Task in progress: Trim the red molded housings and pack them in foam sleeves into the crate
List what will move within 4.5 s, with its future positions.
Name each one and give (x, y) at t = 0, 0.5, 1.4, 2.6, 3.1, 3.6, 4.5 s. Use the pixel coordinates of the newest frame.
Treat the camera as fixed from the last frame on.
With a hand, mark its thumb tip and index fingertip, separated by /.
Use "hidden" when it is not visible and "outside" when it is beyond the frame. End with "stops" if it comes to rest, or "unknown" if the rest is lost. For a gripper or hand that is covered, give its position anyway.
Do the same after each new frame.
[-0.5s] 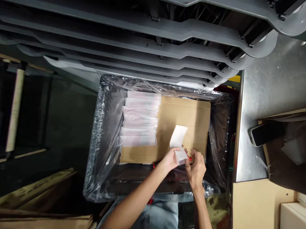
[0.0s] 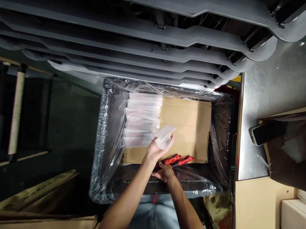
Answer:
white foam sleeve: (164, 137) (165, 133) (175, 132) (184, 144) (189, 151) (192, 160) (192, 166)
red molded housing with black grip: (171, 160) (169, 158) (192, 163) (190, 151) (190, 154) (193, 164) (194, 170)
left hand: (163, 135)/(168, 129) (165, 132)/(172, 127) (176, 132)/(179, 124) (187, 142)/(193, 143) (185, 143)/(195, 150) (190, 150)/(192, 154) (192, 155)/(194, 160)
right hand: (158, 159)/(157, 163) (159, 152)/(157, 156) (189, 181)/(190, 188) (194, 167)/(188, 168) (195, 156)/(193, 159) (203, 168)/(200, 171) (199, 170)/(198, 182)

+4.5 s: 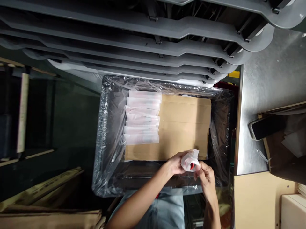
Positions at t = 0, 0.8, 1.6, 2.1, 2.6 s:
white foam sleeve: (190, 161) (188, 153) (183, 146) (143, 153) (142, 148)
red molded housing with black grip: (191, 165) (189, 155) (185, 148) (144, 152) (142, 148)
left hand: (191, 151)/(193, 156) (187, 146)/(188, 148) (184, 146)/(184, 145) (137, 155)/(142, 154) (132, 150)/(137, 149)
right hand: (197, 165)/(196, 177) (195, 165)/(195, 161) (191, 156)/(199, 151) (154, 156)/(156, 149) (150, 148)/(153, 146)

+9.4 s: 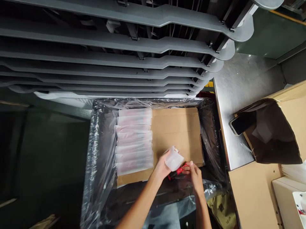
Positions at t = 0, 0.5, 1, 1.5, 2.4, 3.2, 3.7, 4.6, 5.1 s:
red molded housing with black grip: (179, 171) (180, 169) (182, 166) (202, 180) (204, 180) (204, 182) (201, 183) (204, 184) (203, 188)
white foam sleeve: (174, 160) (158, 154) (166, 151) (193, 137) (193, 134) (190, 137) (194, 138) (192, 143) (195, 145)
left hand: (171, 150)/(175, 149) (152, 147)/(161, 142) (170, 150)/(170, 140) (202, 145)/(201, 144) (199, 140)/(200, 140) (199, 143)/(199, 143) (204, 150)/(201, 148) (201, 151)/(197, 149) (200, 156)/(199, 157)

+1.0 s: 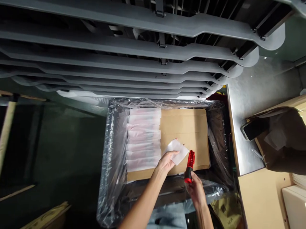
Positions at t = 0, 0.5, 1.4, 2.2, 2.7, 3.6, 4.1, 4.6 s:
red molded housing with black grip: (190, 167) (211, 183) (213, 182) (213, 185) (210, 185) (213, 186) (213, 190) (208, 181)
white foam sleeve: (176, 151) (202, 139) (202, 136) (199, 138) (204, 140) (202, 145) (205, 147) (208, 166)
left hand: (180, 151)/(180, 141) (211, 148)/(211, 146) (209, 143)/(209, 142) (208, 145)/(209, 146) (214, 153)/(211, 150) (211, 154)/(206, 152) (211, 159)/(208, 159) (209, 169)/(207, 175)
right hand: (191, 171)/(188, 173) (216, 199)/(208, 187) (221, 195)/(213, 187) (220, 197)/(212, 188) (217, 199)/(209, 188) (220, 201)/(214, 191) (223, 199)/(215, 189) (219, 184)/(210, 180)

